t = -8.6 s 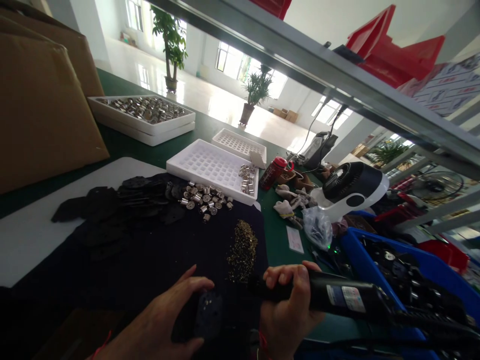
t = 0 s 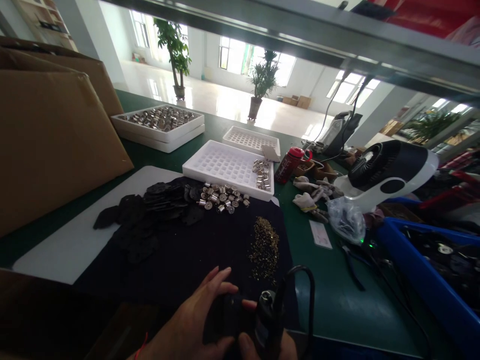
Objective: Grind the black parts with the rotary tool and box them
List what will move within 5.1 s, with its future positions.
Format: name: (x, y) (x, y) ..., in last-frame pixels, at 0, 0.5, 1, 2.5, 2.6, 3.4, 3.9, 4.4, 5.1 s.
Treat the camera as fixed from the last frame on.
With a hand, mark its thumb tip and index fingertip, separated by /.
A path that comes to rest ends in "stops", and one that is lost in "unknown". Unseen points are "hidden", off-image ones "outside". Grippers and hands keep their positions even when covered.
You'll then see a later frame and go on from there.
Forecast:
black electric rotary tool: hidden hidden (411, 359) (391, 320) (388, 323) (347, 318) (317, 308) (346, 311) (381, 315)
left hand: (217, 330)/(228, 273) (216, 329)/(230, 276) (213, 319)/(232, 281) (212, 322)/(233, 279) (212, 324)/(233, 279) (215, 329)/(234, 276) (218, 330)/(232, 278) (222, 329)/(234, 281) (215, 324)/(230, 282)

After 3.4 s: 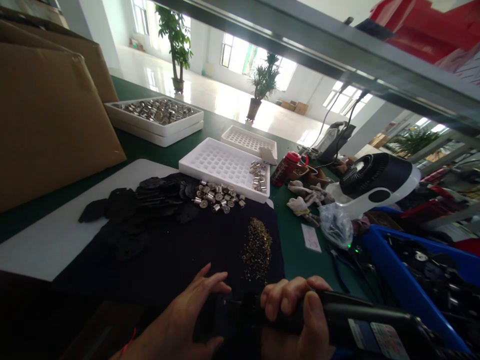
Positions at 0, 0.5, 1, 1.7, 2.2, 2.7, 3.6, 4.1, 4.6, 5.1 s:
black electric rotary tool: (337, 320) (310, 310) (337, 313) (367, 316) (351, 303) (351, 312) (324, 298) (323, 298) (339, 307) (356, 317)
left hand: (205, 329)/(228, 277) (207, 330)/(225, 279) (211, 329)/(226, 282) (204, 325)/(223, 282) (203, 326)/(223, 282) (207, 330)/(226, 276) (207, 333)/(225, 277) (208, 334)/(225, 278) (213, 331)/(226, 283) (214, 332)/(227, 282)
right hand: (312, 288)/(309, 282) (279, 276)/(283, 284) unknown

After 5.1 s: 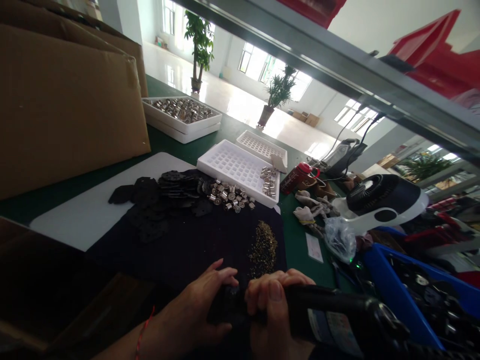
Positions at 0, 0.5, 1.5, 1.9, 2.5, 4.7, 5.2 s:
black electric rotary tool: (359, 319) (375, 330) (363, 313) (332, 291) (324, 287) hidden hidden
black plastic part: (228, 305) (227, 305) (228, 306) (227, 306) (227, 307) (39, 101) hidden
left hand: (217, 322)/(235, 276) (209, 315)/(231, 274) (212, 317)/(234, 273) (210, 324)/(232, 271) (212, 323)/(235, 272) (51, 124)/outside (156, 140)/(159, 126)

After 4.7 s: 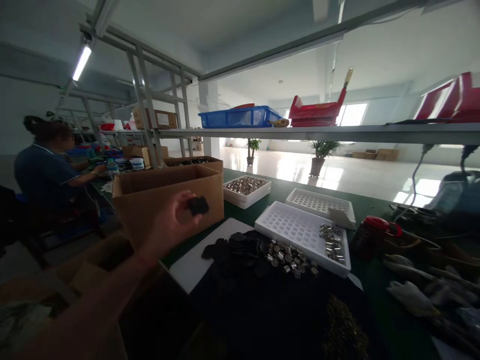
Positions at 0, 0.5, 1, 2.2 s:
left hand: (200, 214)/(191, 193) (233, 214)/(235, 206) (286, 261)/(285, 256) outside/(310, 348)

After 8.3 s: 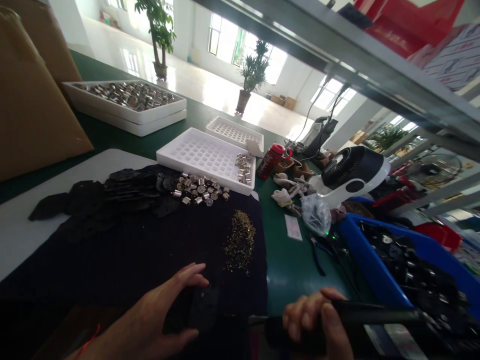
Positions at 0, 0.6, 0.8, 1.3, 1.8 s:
black electric rotary tool: hidden (343, 294) (340, 292) (345, 303) (307, 289)
left hand: (178, 321)/(202, 268) (180, 318)/(203, 269) (179, 318)/(202, 270) (178, 325)/(204, 272) (186, 327)/(208, 286)

